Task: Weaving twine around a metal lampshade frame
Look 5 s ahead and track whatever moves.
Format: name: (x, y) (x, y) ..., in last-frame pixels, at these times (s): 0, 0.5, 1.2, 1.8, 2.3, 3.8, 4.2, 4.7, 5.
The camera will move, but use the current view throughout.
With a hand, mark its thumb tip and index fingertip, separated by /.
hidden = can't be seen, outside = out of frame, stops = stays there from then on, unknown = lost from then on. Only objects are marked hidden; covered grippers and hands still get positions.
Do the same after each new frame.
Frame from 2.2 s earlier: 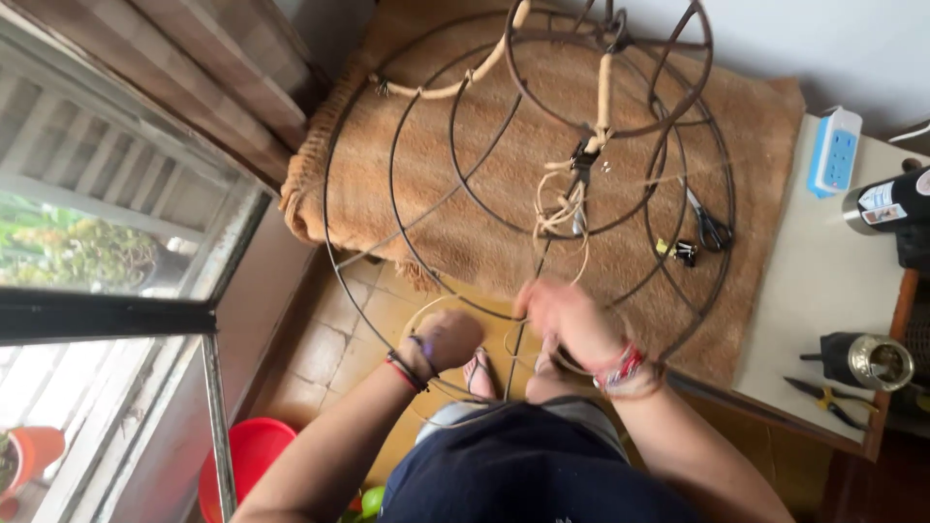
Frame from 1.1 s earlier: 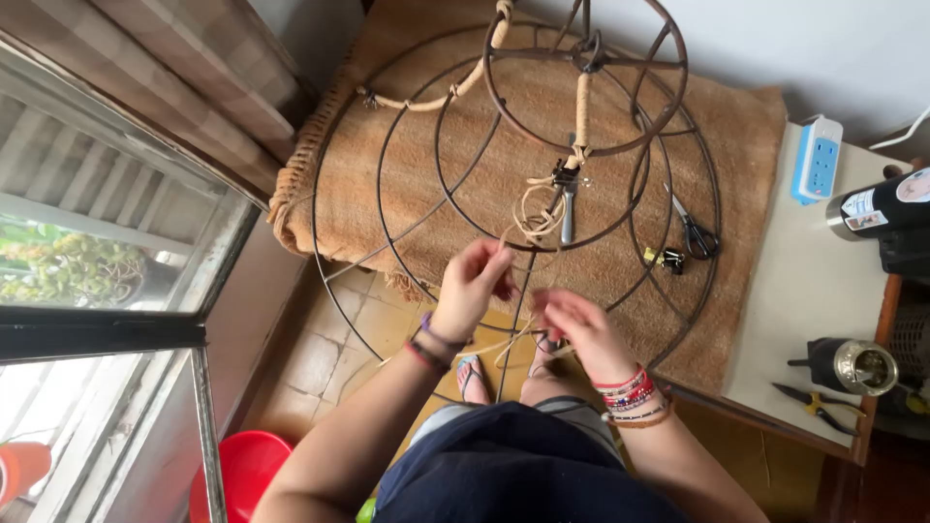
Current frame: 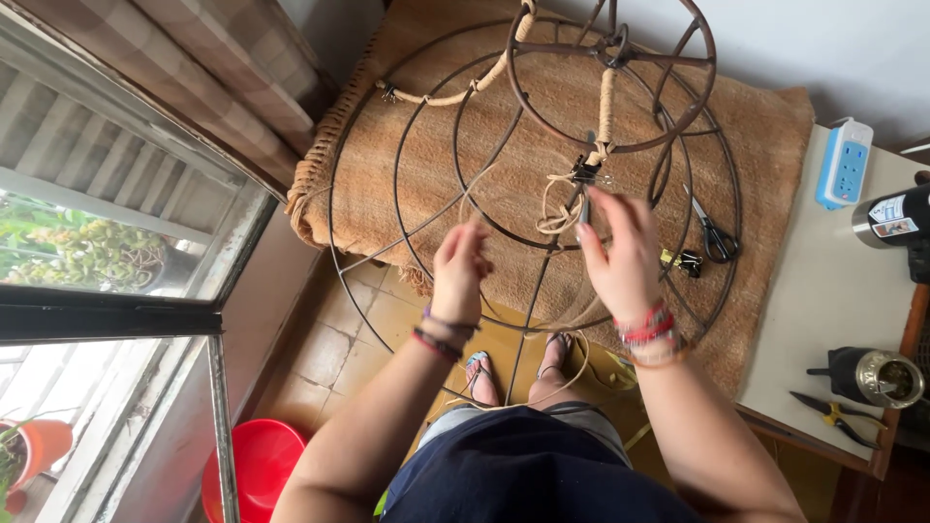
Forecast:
long beige twine strand: (538, 232) (532, 271) (560, 284) (568, 285) (583, 282) (558, 265) (575, 254) (582, 265) (580, 261)
left hand: (480, 232)/(495, 237) (515, 325)/(540, 312) (507, 339)/(515, 350) (510, 343)/(533, 333) (497, 302)/(531, 284) (499, 338)/(521, 318) (499, 360)/(512, 356) (500, 315)/(528, 308) (510, 268)/(507, 273)
right hand: (586, 222)/(585, 203) (490, 360)/(483, 359) (528, 351)/(514, 355) (535, 324)/(518, 335) (520, 363)/(520, 377) (512, 337)/(519, 345) (541, 300)/(519, 314) (522, 332)/(507, 335) (533, 331)/(534, 319)

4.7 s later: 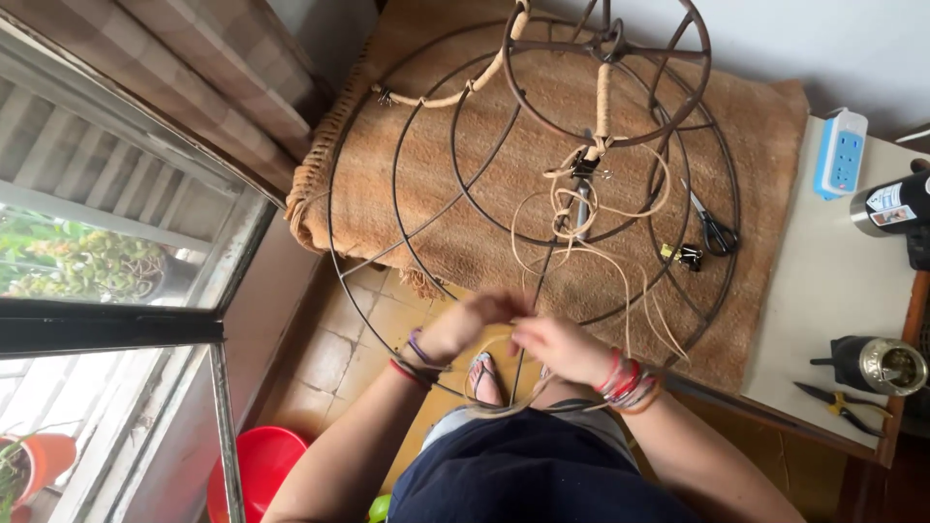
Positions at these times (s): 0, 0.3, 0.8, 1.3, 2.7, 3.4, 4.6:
long beige twine strand: (581, 261) (579, 258) (568, 260) (550, 264) (580, 268) (558, 250) (573, 253)
left hand: (501, 314)/(529, 306) (510, 267)/(507, 271) (499, 317)/(501, 337) (367, 274)/(366, 285) (586, 342)/(578, 343) (511, 350)/(518, 357) (463, 234)/(487, 236)
right hand: (524, 330)/(508, 334) (535, 329)/(535, 317) (536, 301)/(530, 271) (559, 303)/(581, 316) (574, 281)/(546, 266) (556, 249)/(524, 252) (496, 359)/(492, 338)

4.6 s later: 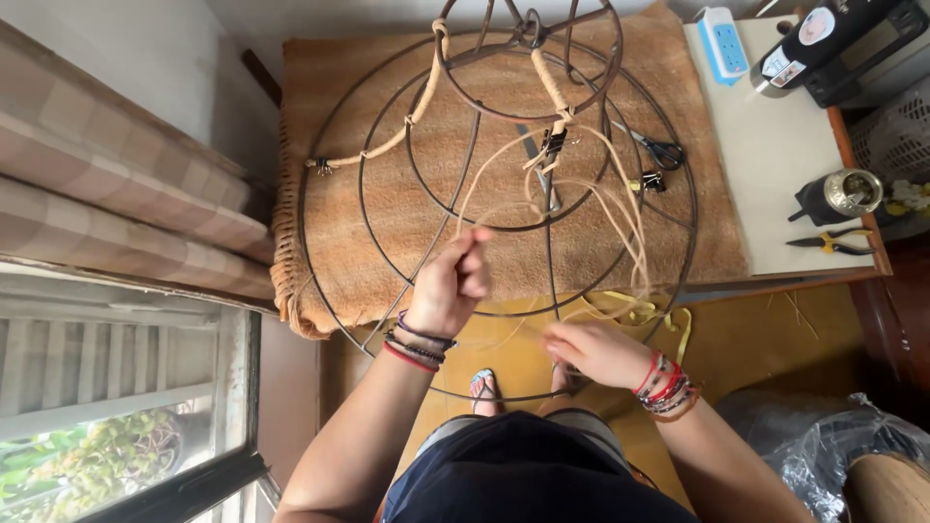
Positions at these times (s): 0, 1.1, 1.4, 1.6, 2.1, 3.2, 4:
long beige twine strand: (574, 218) (562, 241) (556, 228) (560, 244) (565, 250) (556, 265) (587, 263)
left hand: (472, 248)/(494, 239) (547, 355)/(531, 368) (501, 276)/(542, 272) (537, 393)/(544, 395) (532, 331)/(538, 321) (538, 355)/(554, 355) (553, 186)/(542, 172)
right hand: (553, 342)/(538, 327) (548, 267)/(526, 264) (551, 350)/(561, 366) (573, 277)/(540, 283) (572, 297)/(558, 325) (565, 282)/(558, 294) (586, 284)/(573, 273)

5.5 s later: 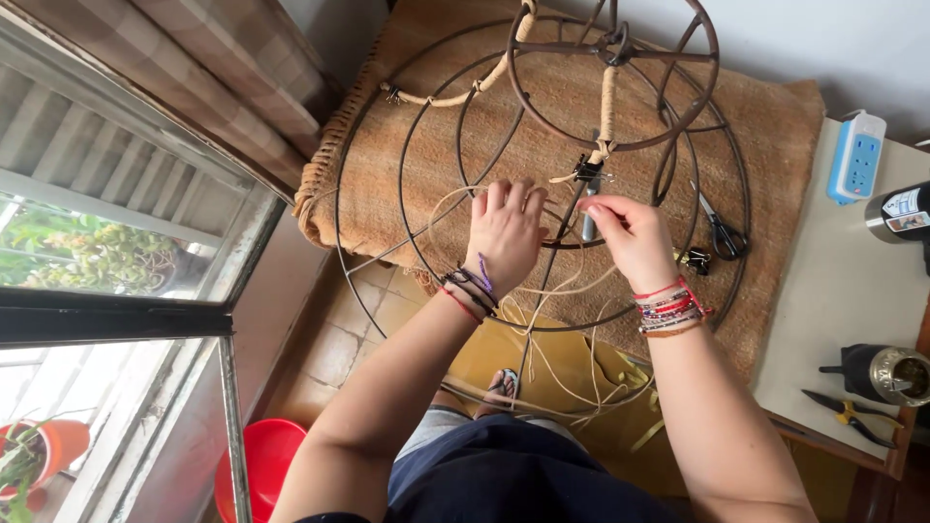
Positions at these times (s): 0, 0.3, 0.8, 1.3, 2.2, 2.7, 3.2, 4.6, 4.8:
long beige twine strand: (545, 291) (545, 287) (554, 285) (561, 310) (576, 298) (583, 298) (567, 289) (558, 275) (575, 283)
left hand: (543, 234)/(540, 195) (537, 220)/(520, 231) (499, 233)/(515, 239) (536, 365)/(541, 373) (504, 284)/(526, 292) (500, 263)/(533, 257) (512, 299)/(530, 328) (510, 312)/(550, 303) (541, 294)/(558, 309)
right hand: (591, 210)/(583, 203) (585, 242)/(605, 231) (564, 272)/(569, 264) (562, 279)/(538, 270) (552, 336)/(533, 339) (535, 326)/(514, 327) (536, 320)/(519, 325) (556, 326)/(547, 337) (541, 323)/(516, 332)

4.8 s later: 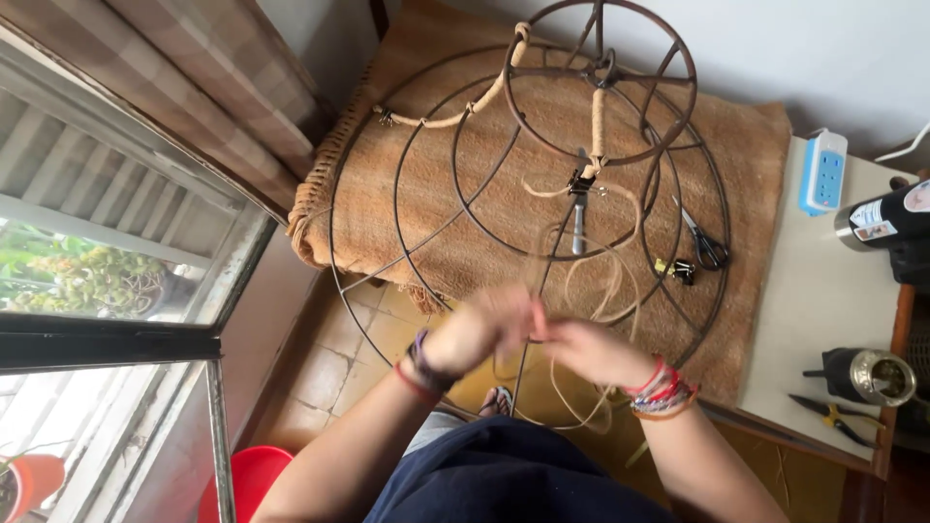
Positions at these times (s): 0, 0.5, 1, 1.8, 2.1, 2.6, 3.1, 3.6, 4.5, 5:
long beige twine strand: (574, 291) (558, 288) (560, 306) (577, 288) (569, 294) (542, 285) (582, 302) (552, 314) (554, 287) (560, 298)
left hand: (543, 302)/(560, 316) (527, 316)/(552, 323) (535, 358)/(544, 376) (508, 265)/(539, 259) (518, 358)/(511, 367) (542, 270)/(541, 285) (451, 234)/(474, 255) (560, 363)/(571, 388) (516, 362)/(503, 365) (514, 404)/(507, 414)
right hand: (543, 331)/(518, 341) (549, 324)/(529, 326) (569, 296)/(534, 297) (529, 390)/(534, 404) (588, 275)/(556, 267) (539, 304)/(552, 248) (597, 308)/(591, 347) (582, 337)/(572, 310) (573, 324)/(558, 349) (579, 290)/(543, 292)

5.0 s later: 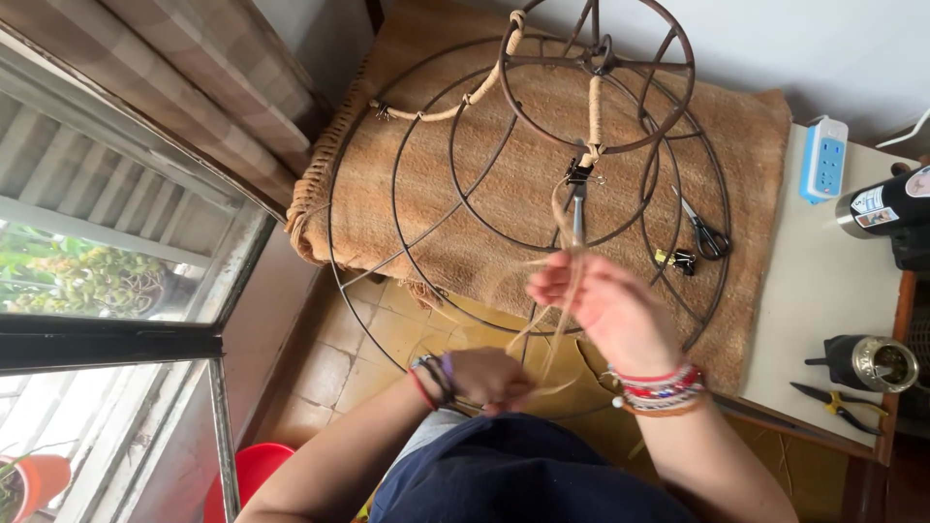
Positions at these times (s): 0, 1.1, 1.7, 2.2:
long beige twine strand: (564, 291) (564, 292) (547, 280) (539, 296)
left hand: (518, 398)/(511, 408) (524, 375)/(522, 379) (508, 351)/(511, 353) (514, 344)/(505, 355)
right hand: (583, 281)/(546, 284) (571, 296)/(538, 280) (567, 325)/(541, 341) (561, 312)/(550, 344)

